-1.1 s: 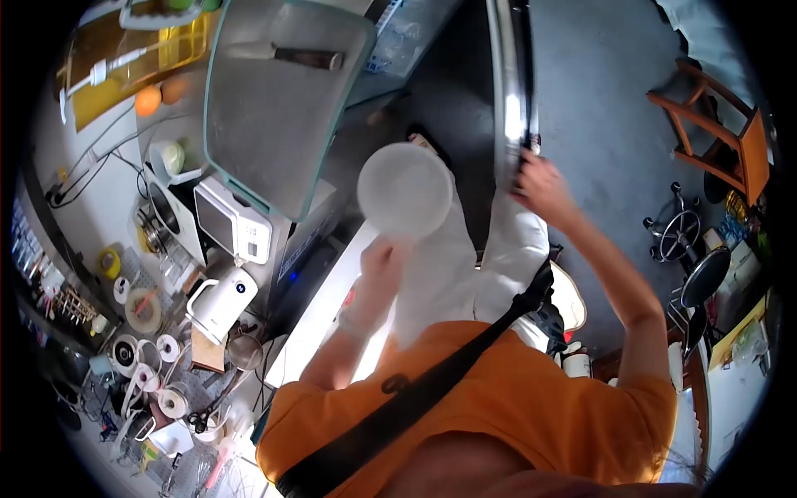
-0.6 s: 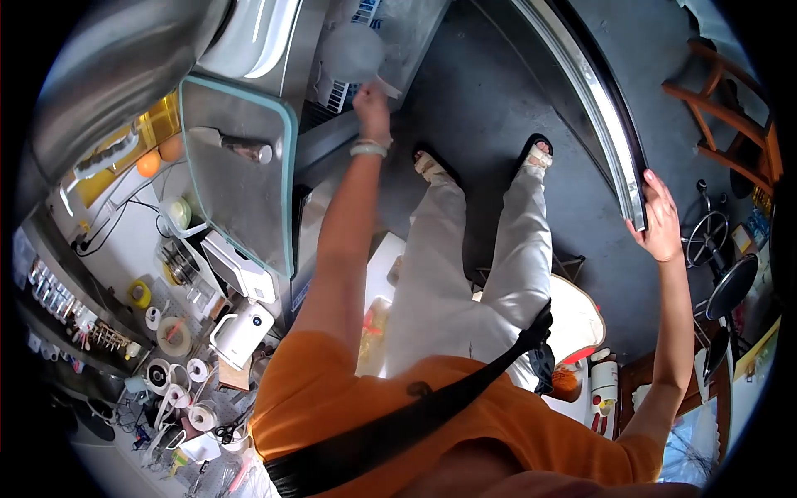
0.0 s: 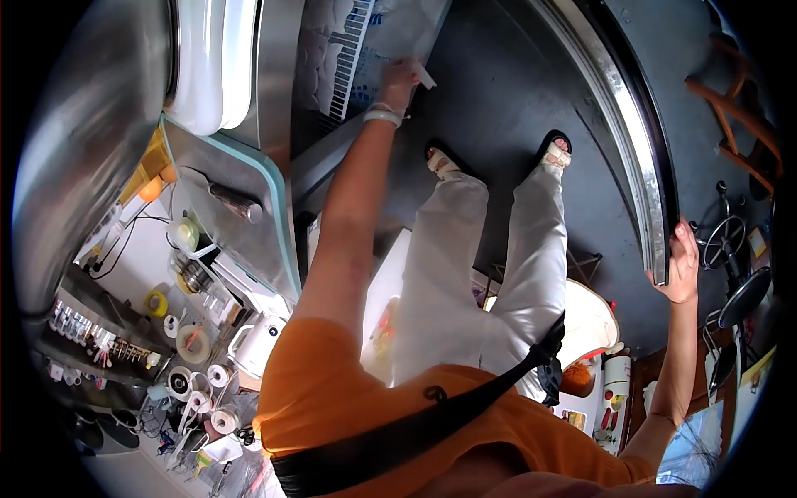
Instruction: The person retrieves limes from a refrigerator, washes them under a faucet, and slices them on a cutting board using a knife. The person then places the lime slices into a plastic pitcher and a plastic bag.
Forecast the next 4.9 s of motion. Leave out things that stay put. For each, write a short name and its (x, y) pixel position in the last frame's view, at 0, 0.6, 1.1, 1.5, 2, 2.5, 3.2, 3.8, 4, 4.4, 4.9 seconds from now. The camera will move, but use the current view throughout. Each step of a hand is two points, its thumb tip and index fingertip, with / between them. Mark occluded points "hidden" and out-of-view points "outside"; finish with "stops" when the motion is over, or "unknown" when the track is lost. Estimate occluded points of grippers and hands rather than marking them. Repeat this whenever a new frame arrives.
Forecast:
stainless steel refrigerator door: (614, 118) (619, 127) (510, 39) (474, 27) (428, 16) (385, 10) stops
left hand: (413, 62)/(419, 65) (316, 102)/(321, 96) (412, 254)/(420, 243) (306, 341)/(317, 334) (243, 363)/(239, 348) (399, 481)/(413, 473) unknown
right hand: (652, 254)/(663, 237) (641, 261)/(653, 247) (478, 287)/(470, 266) (419, 271)/(395, 242) (451, 343)/(455, 341) (607, 406)/(616, 406) (697, 396)/(695, 397) (709, 408)/(703, 409) (674, 420)/(667, 419) (618, 427)/(609, 424) (540, 398)/(530, 394)

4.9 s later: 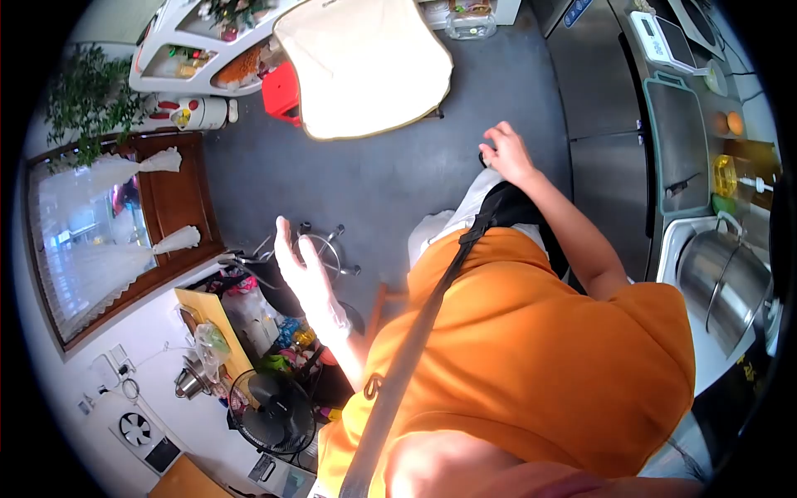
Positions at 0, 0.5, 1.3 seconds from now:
left hand: (299, 239)/(281, 222) (395, 102)/(369, 79) (324, 390)/(318, 393)
right hand: (484, 146)/(488, 137) (515, 94)/(517, 85) (315, 251)/(309, 241)

